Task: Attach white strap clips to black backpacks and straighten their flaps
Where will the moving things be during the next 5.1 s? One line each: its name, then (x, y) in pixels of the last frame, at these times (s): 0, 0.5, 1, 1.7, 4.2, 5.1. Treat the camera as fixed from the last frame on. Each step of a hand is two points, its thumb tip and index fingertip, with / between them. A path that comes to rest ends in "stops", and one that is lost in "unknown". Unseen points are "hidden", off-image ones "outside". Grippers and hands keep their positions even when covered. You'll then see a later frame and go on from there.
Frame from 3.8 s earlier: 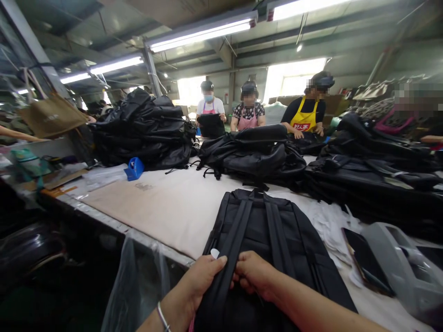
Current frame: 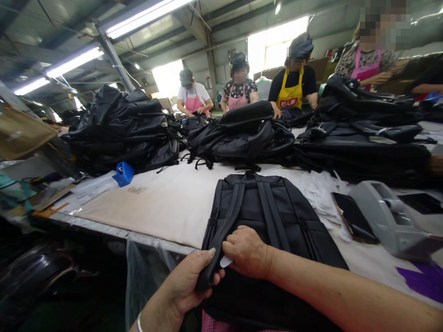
black backpack: (267, 247) (258, 232) (262, 241) (267, 245) (260, 236) (259, 241)
white plastic strap clip: (226, 261) (223, 253) (233, 244) (229, 247) (240, 254) (214, 246)
right hand: (226, 262)/(229, 254) (221, 261)/(226, 254) (230, 249)/(229, 241) (230, 244)/(230, 241) (226, 247)/(223, 256) (234, 255)/(239, 262)

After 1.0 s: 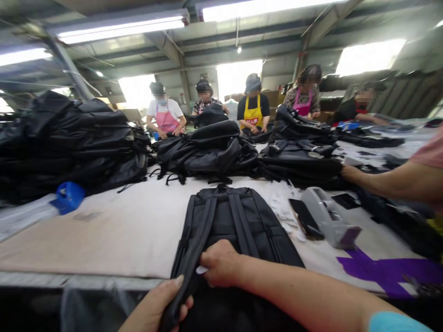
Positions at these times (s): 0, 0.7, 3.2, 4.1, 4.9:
white plastic strap clip: (203, 269) (198, 273) (209, 280) (181, 277) (184, 273)
left hand: (184, 278)/(184, 294) (184, 281)/(193, 293) (191, 271)/(193, 266) (190, 280)/(195, 281) (193, 284)/(199, 284)
right hand: (199, 276)/(199, 266) (199, 269)/(199, 266) (194, 275)/(190, 287) (203, 282)/(208, 289) (207, 275)/(195, 291)

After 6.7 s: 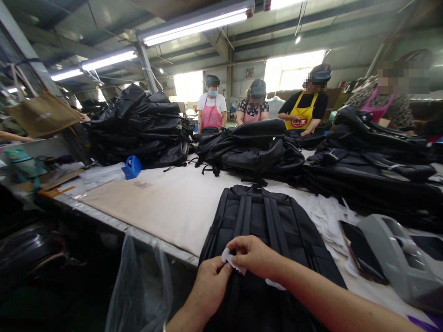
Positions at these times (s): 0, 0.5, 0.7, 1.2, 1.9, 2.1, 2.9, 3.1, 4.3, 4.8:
left hand: (234, 259)/(240, 266) (234, 260)/(242, 266) (234, 259)/(240, 267) (235, 261)/(240, 267) (235, 263)/(240, 273) (234, 262)/(238, 276) (244, 265)/(246, 277) (241, 257)/(244, 273) (239, 255)/(241, 270) (237, 252)/(236, 269)
right hand: (234, 263)/(225, 256) (230, 261)/(232, 261) (231, 262)/(229, 260) (236, 264)/(226, 251) (232, 258)/(231, 261) (231, 258)/(226, 255) (241, 262)/(247, 275) (242, 262)/(248, 278) (241, 261)/(251, 274) (243, 252)/(248, 270)

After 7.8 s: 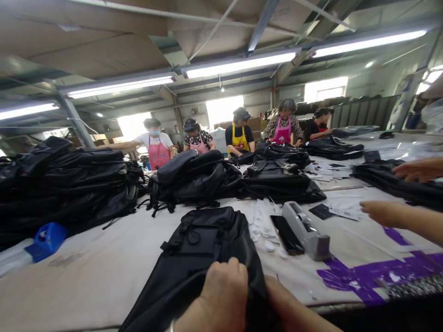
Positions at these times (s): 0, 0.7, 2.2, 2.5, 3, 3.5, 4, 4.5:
black backpack: (201, 272) (202, 269) (214, 263) (213, 260) (216, 262) stops
left hand: (239, 302)/(244, 288) outside/(268, 287) (170, 314)/(190, 294) (219, 305)/(226, 277) (233, 280)/(243, 273) (222, 257)/(226, 255) (221, 259)/(226, 254) (223, 282)/(236, 267)
right hand: (248, 273)/(246, 287) (257, 271)/(253, 252) (269, 278)/(262, 278) (270, 280)/(260, 278) (285, 288)/(288, 292) (280, 310)/(283, 319) (278, 299)/(281, 315) (275, 286)/(288, 288)

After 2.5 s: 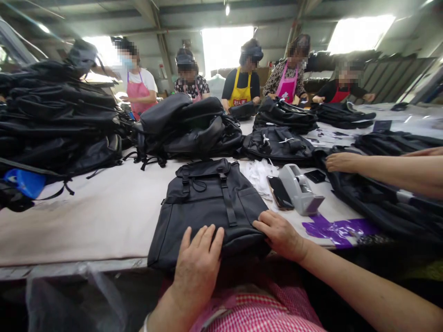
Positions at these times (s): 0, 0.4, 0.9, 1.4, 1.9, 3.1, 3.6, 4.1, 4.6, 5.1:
left hand: (214, 251)/(222, 229) (229, 231)/(238, 225) (220, 212)/(224, 210) (218, 214)/(224, 209) (219, 233)/(233, 221) (205, 271)/(216, 248) (174, 261)/(187, 247) (202, 277)/(209, 245) (209, 259)/(217, 247) (228, 290)/(237, 277)
right hand: (264, 232)/(254, 229) (278, 238)/(279, 241) (269, 253)/(270, 259) (267, 244)/(268, 256) (270, 237)/(282, 239) (272, 240)/(249, 234) (261, 257)/(246, 238) (249, 267)/(226, 239) (247, 253)/(229, 242) (238, 237)/(225, 230)

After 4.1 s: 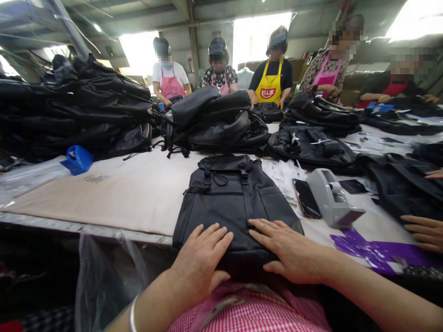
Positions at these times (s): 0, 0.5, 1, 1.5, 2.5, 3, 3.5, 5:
left hand: (222, 264)/(231, 235) (231, 248)/(238, 239) (249, 281)/(259, 272) (219, 265)/(224, 245) (207, 244)/(217, 234) (207, 248)/(218, 237) (211, 252)/(220, 241) (235, 251)/(249, 241)
right hand: (269, 266)/(248, 233) (269, 252)/(251, 237) (261, 233)/(248, 224) (265, 252)/(249, 241) (261, 271)/(245, 261) (230, 271)/(222, 255) (284, 254)/(272, 246) (270, 261)/(252, 241)

